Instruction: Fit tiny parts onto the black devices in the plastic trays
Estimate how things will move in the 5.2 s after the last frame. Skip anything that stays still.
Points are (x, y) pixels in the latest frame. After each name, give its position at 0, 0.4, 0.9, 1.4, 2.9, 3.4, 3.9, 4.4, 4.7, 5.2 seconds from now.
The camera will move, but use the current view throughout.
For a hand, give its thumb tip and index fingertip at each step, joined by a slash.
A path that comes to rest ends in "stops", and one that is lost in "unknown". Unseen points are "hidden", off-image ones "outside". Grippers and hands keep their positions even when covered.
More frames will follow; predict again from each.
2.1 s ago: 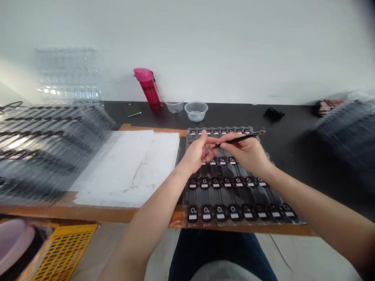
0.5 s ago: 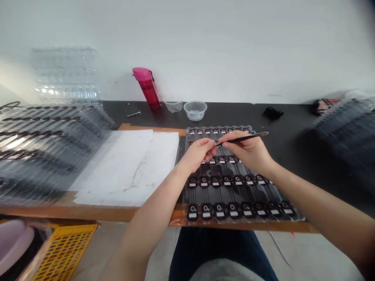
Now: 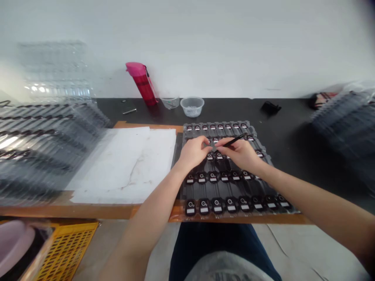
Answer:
black tweezers: (230, 143) (227, 145) (228, 142) (227, 143) (227, 143) (226, 143) (239, 135) (235, 129) (227, 133) (222, 139)
left hand: (211, 148)/(209, 147) (209, 152)/(208, 149) (208, 152)/(208, 150) (209, 152)/(208, 150) (210, 152)/(208, 150) (210, 152)/(208, 150) (211, 150)/(209, 149) (195, 123)/(208, 137) (195, 122)/(209, 137) (198, 124)/(208, 140)
right hand: (218, 148)/(216, 147) (217, 149)/(215, 149) (218, 147)/(216, 146) (217, 148)/(216, 146) (217, 148)/(216, 146) (217, 148)/(215, 148) (225, 141)/(224, 139) (217, 135)/(217, 132) (211, 139)/(209, 137) (209, 145)/(203, 143)

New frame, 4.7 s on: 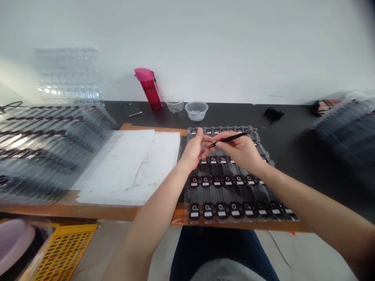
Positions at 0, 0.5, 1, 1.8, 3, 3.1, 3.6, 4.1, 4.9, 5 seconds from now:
black tweezers: (233, 137) (227, 144) (237, 136) (239, 136) (219, 156) (219, 156) (217, 158) (215, 162) (225, 154) (234, 146)
left hand: (201, 127)/(214, 141) (204, 128)/(213, 144) (207, 133)/(211, 143) (213, 141)/(211, 145) (205, 155)/(201, 148) stops
right hand: (216, 143)/(214, 141) (215, 149)/(209, 147) (220, 140)/(217, 139) (223, 141)/(221, 138) (211, 158)/(206, 158) (211, 159)/(206, 159) (210, 160)/(206, 161) (211, 163)/(206, 163) (215, 158)/(212, 156) (219, 151)/(217, 148)

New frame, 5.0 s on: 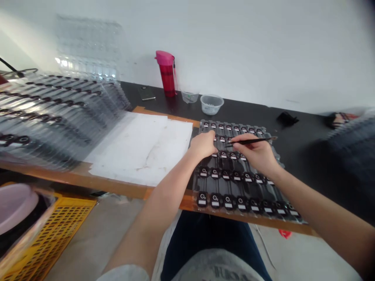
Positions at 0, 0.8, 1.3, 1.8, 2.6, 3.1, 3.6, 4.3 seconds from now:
black tweezers: (251, 141) (247, 133) (248, 134) (245, 135) (242, 137) (241, 139) (244, 136) (247, 134)
left hand: (218, 149)/(215, 141) (217, 116)/(226, 133) (219, 119)/(227, 135) (221, 119)/(227, 136) (226, 123)/(227, 143) (228, 124)/(227, 145) (223, 121)/(228, 140) (221, 118)/(228, 137)
right hand: (234, 144)/(233, 142) (232, 135)/(229, 134) (232, 137)/(229, 134) (231, 139)/(228, 137) (230, 142)/(226, 140) (230, 145)/(226, 143) (232, 140)/(229, 138) (232, 138)/(229, 136)

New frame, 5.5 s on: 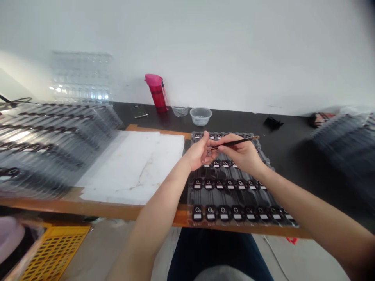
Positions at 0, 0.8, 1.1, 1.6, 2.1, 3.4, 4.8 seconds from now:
black tweezers: (234, 143) (237, 142) (218, 147) (208, 147) (208, 148) (208, 149) hidden
left hand: (207, 130)/(219, 147) (204, 129)/(207, 141) (200, 152)/(194, 154) (199, 159)/(192, 147) (200, 159)/(193, 149) (199, 161)/(194, 150) (191, 145)/(190, 147)
right hand: (219, 147)/(217, 144) (220, 149)/(218, 146) (207, 154)/(206, 152) (201, 155)/(199, 153) stops

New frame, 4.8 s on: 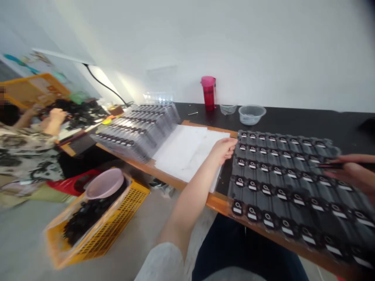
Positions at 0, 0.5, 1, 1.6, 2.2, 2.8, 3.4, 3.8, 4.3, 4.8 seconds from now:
black tweezers: hidden hidden outside (326, 165) (306, 166) (339, 163) (342, 165) (347, 167) outside outside
left hand: (237, 141)/(236, 143) (246, 149)/(247, 138) (258, 150)/(264, 147) (258, 144)/(272, 152) (258, 145)/(272, 151) (272, 151)/(278, 159) (285, 161)/(278, 164) (288, 164)/(280, 167) (292, 167)/(287, 173) (363, 222)/(369, 219)

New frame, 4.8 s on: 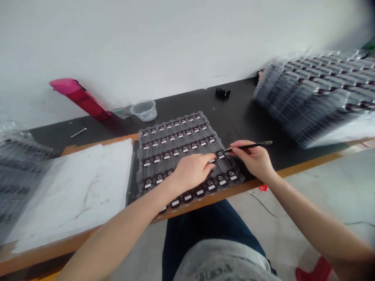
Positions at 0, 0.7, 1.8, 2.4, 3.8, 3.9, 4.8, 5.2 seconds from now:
black tweezers: (246, 147) (244, 150) (262, 145) (228, 159) (230, 151) (230, 151) (249, 144) (228, 157)
left hand: (215, 165)/(220, 160) (220, 159)/(224, 155) (212, 142)/(217, 150) (194, 140)/(209, 156) (211, 153)/(207, 145) (211, 154)/(207, 146) unknown
right hand: (234, 149)/(232, 146) (234, 152)/(230, 150) (244, 147)/(243, 142) (213, 164)/(208, 160) (221, 154)/(216, 153) (221, 154)/(216, 154) (229, 148)/(227, 144) (210, 162)/(206, 157)

